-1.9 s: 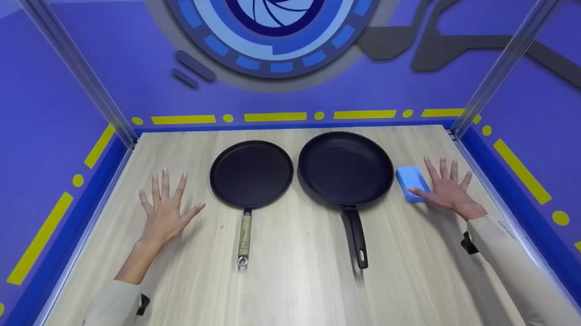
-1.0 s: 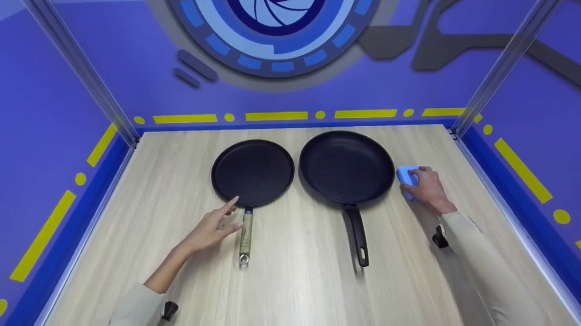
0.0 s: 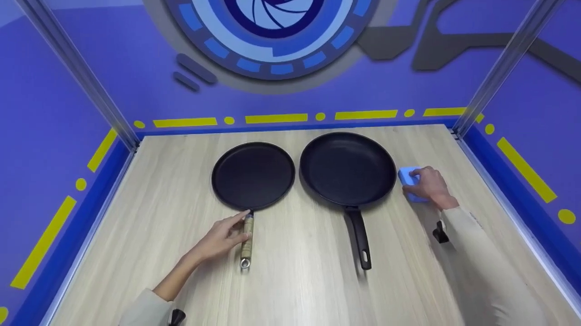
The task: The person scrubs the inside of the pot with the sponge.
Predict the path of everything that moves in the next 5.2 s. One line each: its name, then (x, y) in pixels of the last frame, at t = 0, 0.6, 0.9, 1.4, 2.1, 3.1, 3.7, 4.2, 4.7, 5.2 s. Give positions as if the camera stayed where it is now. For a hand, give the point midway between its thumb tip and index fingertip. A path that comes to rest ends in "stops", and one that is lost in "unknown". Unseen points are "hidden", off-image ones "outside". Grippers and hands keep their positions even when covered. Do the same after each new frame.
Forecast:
blue sponge: (413, 184) (405, 152) (382, 130) (319, 139) (271, 186) (246, 192) (230, 180) (229, 171) (234, 163) (245, 156)
right hand: (410, 184) (403, 151) (379, 132) (319, 142) (272, 193) (250, 201) (233, 187) (230, 177) (236, 169) (249, 162)

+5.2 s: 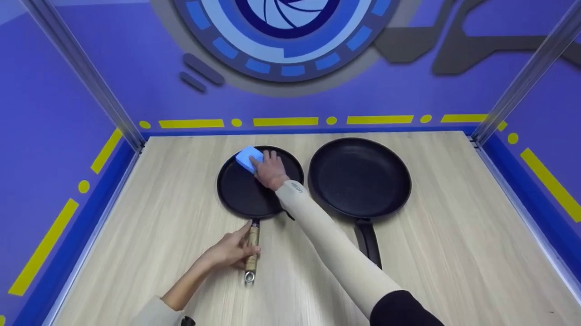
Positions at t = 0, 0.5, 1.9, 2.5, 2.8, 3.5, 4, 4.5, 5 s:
blue sponge: (252, 161) (271, 160) (271, 192) (261, 195) (252, 195) (235, 192) (242, 200) (261, 201) (267, 200)
right hand: (256, 167) (275, 168) (272, 205) (262, 206) (255, 206) (239, 201) (252, 208) (270, 208) (277, 204)

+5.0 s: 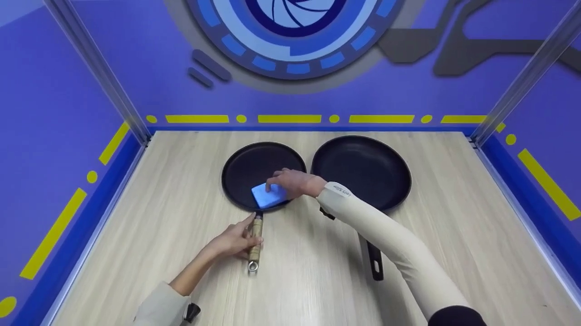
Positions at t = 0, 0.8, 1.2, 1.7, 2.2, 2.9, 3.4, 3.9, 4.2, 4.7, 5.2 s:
blue sponge: (271, 194) (250, 193) (239, 171) (261, 155) (242, 164) (246, 181) (255, 157) (285, 165) (285, 164) (282, 161) (291, 173)
right hand: (280, 198) (252, 200) (240, 177) (259, 159) (243, 170) (250, 190) (255, 164) (286, 171) (286, 172) (283, 167) (289, 180)

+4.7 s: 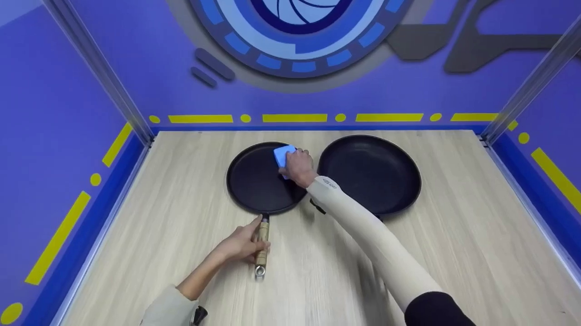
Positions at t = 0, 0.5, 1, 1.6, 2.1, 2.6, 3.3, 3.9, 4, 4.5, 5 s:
blue sponge: (288, 161) (297, 174) (279, 188) (289, 171) (275, 158) (247, 170) (273, 198) (290, 176) (289, 172) (278, 159) (249, 168)
right hand: (288, 168) (295, 181) (283, 198) (293, 179) (275, 163) (249, 177) (279, 206) (300, 182) (298, 178) (279, 166) (251, 177)

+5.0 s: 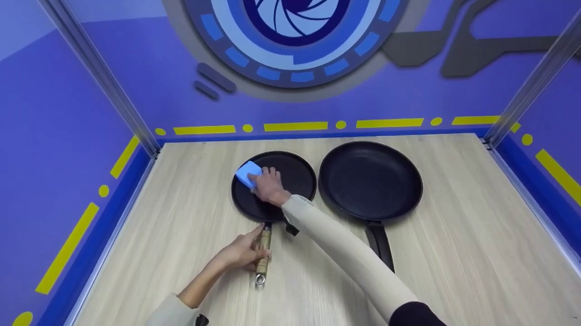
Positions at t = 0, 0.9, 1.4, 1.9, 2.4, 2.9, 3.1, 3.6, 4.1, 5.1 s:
blue sponge: (251, 177) (287, 187) (269, 205) (250, 182) (281, 165) (263, 195) (267, 205) (288, 189) (291, 170) (249, 189)
right hand: (254, 185) (295, 192) (276, 209) (255, 190) (283, 172) (271, 203) (274, 213) (295, 196) (294, 179) (253, 196)

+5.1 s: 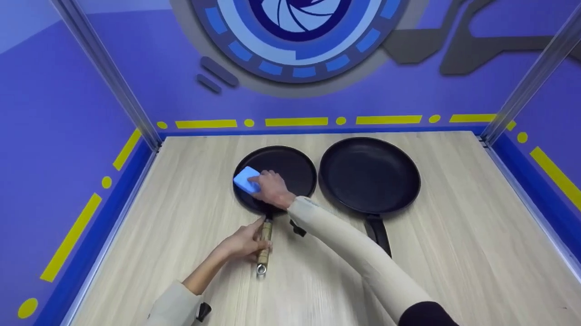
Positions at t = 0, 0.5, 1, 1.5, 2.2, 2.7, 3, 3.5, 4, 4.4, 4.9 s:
blue sponge: (250, 182) (274, 164) (293, 170) (284, 182) (352, 163) (365, 179) (364, 179) (362, 178) (354, 163) (365, 150) (406, 179)
left hand: (272, 231) (271, 232) (270, 232) (270, 233) (331, 221) (372, 233) (385, 239) (390, 243) stops
right hand: (254, 189) (277, 172) (296, 179) (291, 187) (359, 169) (369, 185) (369, 186) (365, 183) (356, 170) (369, 157) (411, 185)

